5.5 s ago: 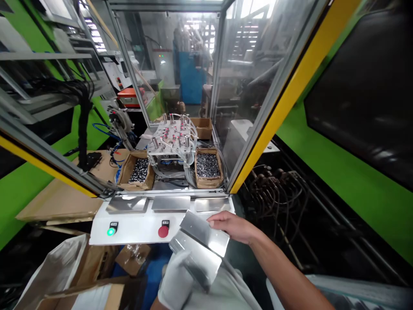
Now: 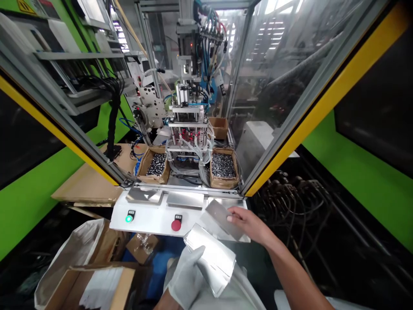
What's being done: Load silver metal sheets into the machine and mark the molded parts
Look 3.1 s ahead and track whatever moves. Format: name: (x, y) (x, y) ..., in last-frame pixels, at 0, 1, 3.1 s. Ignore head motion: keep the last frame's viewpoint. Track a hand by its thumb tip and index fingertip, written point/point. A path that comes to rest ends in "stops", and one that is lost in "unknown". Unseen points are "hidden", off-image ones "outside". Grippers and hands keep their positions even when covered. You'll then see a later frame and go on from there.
stack of silver metal sheets: (210, 257) (212, 253) (195, 255)
silver metal sheet: (225, 219) (224, 205) hidden
left hand: (202, 247)/(205, 234) (205, 247)/(202, 227) (183, 243)/(192, 231)
right hand: (228, 217)/(223, 217) (233, 208)/(224, 204) (193, 196)/(194, 190)

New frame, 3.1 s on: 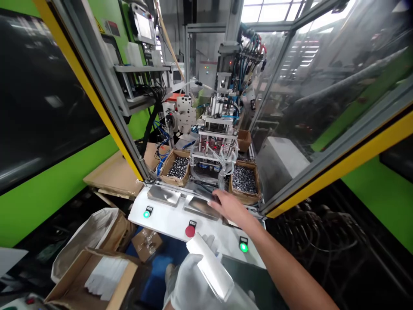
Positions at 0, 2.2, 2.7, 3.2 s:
stack of silver metal sheets: (210, 267) (228, 270) (226, 269) (223, 264)
left hand: (199, 251)/(208, 240) (216, 251)/(223, 243) (223, 258)/(225, 243) (223, 256)/(217, 235)
right hand: (211, 204)/(212, 199) (245, 234)/(237, 250) (239, 256)/(238, 262) (243, 266)/(233, 255)

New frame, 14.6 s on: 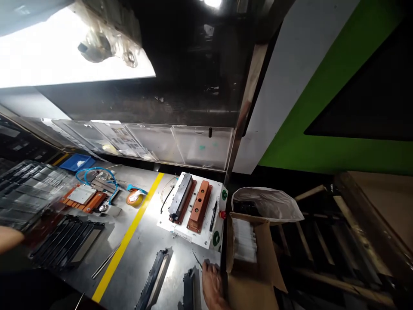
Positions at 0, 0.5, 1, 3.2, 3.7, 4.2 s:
slim silver marking tool: (199, 263) (213, 257) (233, 249) hidden hidden hidden

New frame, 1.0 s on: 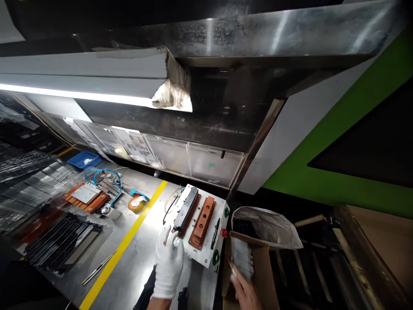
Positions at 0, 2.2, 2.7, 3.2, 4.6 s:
slim silver marking tool: (234, 271) hidden hidden hidden (207, 294)
left hand: (180, 241)/(176, 231) (180, 229)/(182, 219) (181, 223)/(182, 217) (181, 223)/(182, 217) unknown
right hand: (230, 266)/(226, 254) (193, 227)/(184, 223) (192, 222)/(184, 220) (191, 222)/(184, 221) (222, 262)/(221, 258)

